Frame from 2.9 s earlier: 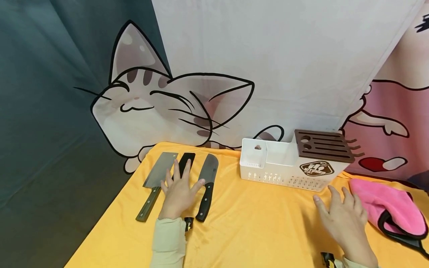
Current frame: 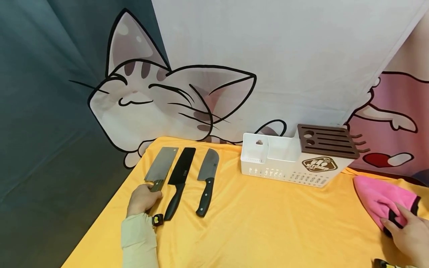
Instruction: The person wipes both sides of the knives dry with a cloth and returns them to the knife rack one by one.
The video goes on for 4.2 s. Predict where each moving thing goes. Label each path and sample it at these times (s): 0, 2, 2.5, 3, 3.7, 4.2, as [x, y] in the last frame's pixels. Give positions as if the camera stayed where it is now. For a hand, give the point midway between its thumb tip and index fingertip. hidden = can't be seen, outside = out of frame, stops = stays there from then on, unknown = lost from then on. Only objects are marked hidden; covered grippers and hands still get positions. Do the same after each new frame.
steel cleaver with olive wooden handle: [159, 173] [183, 152] [199, 152] [213, 152] [239, 156] [252, 164]
pink cloth with black trim: [387, 202] hidden [405, 171] [380, 167] [324, 165] [284, 167]
left hand: [155, 193] [178, 177] [192, 177] [206, 177] [224, 183] [237, 190]

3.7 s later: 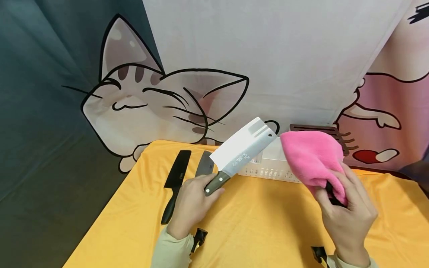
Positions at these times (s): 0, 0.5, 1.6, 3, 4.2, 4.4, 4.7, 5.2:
steel cleaver with olive wooden handle: [235, 156] [248, 164] [266, 184] [275, 187] [260, 167] [259, 167] [261, 169] [266, 176]
pink cloth with black trim: [315, 162] [278, 165] [258, 181] [295, 168] [290, 172] [281, 175] [272, 178] [267, 178]
left hand: [221, 184] [233, 190] [242, 210] [249, 204] [238, 192] [239, 192] [240, 194] [241, 200]
right hand: [329, 177] [291, 182] [267, 197] [298, 173] [291, 182] [283, 185] [274, 191] [268, 190]

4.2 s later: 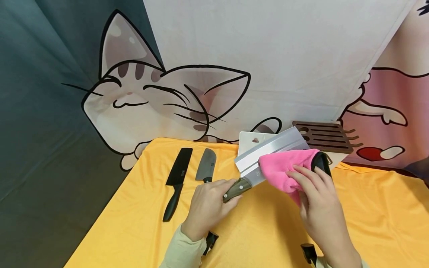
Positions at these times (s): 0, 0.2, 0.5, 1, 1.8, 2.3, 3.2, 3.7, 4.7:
steel cleaver with olive wooden handle: [261, 165] [261, 166] [263, 167] [268, 174] [272, 183] [272, 182] [268, 174] [265, 167] [260, 160]
pink cloth with black trim: [292, 170] [283, 173] [274, 177] [269, 177] [291, 170] [317, 164] [341, 165] [348, 163] [327, 163]
left hand: [240, 190] [240, 191] [241, 192] [243, 198] [244, 202] [244, 201] [241, 196] [240, 191] [241, 189]
right hand: [294, 180] [285, 184] [276, 190] [270, 188] [293, 175] [321, 168] [357, 167] [375, 167] [353, 168]

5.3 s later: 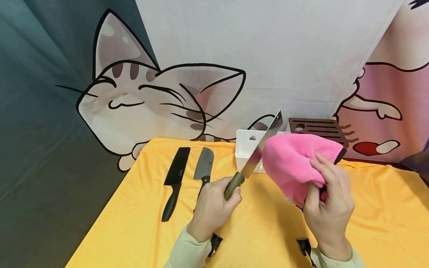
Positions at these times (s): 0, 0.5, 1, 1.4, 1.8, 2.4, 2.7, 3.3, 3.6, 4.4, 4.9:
steel cleaver with olive wooden handle: [255, 157] [253, 155] [254, 154] [257, 154] [265, 159] [272, 167] [277, 172] [282, 178] [283, 178] [280, 174] [273, 162]
pink cloth with black trim: [297, 162] [281, 167] [262, 173] [258, 175] [263, 176] [275, 175] [285, 173] [309, 168] [314, 167] [309, 166] [293, 172]
left hand: [237, 191] [235, 192] [238, 193] [237, 197] [240, 199] [245, 201] [249, 203] [252, 210] [253, 212] [254, 205] [248, 199]
right hand: [316, 169] [290, 177] [271, 182] [263, 186] [265, 184] [281, 176] [295, 172] [324, 159] [332, 159] [328, 160] [307, 164]

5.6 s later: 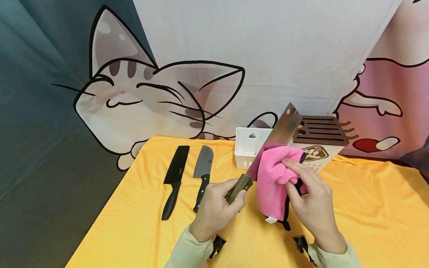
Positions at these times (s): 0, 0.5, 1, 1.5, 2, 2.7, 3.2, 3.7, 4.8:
steel cleaver with olive wooden handle: [265, 153] [265, 153] [273, 163] [279, 171] [281, 177] [284, 183] [283, 183] [278, 183] [264, 180]
pink cloth with black trim: [277, 179] [271, 183] [278, 179] [291, 174] [307, 170] [328, 167] [352, 163] [361, 162] [364, 161]
left hand: [245, 193] [245, 193] [249, 199] [251, 203] [250, 210] [255, 211] [252, 209] [243, 209] [225, 194]
right hand: [285, 170] [278, 177] [287, 173] [304, 164] [328, 161] [358, 158] [390, 158] [397, 160] [399, 160]

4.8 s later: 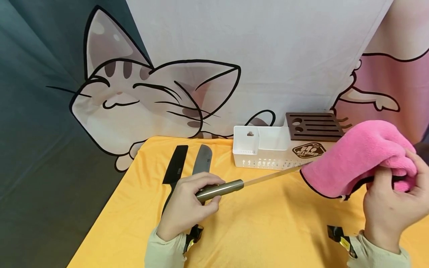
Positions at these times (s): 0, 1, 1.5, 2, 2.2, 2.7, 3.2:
steel cleaver with olive wooden handle: [261, 179] [239, 172] [239, 142] [258, 92] [270, 82] [295, 75] hidden
pink cloth with black trim: [361, 157] [359, 156] [357, 157] [355, 157] [353, 157] [353, 157] hidden
left hand: [223, 193] [208, 167] [220, 116] [244, 51] [256, 37] [289, 30] unknown

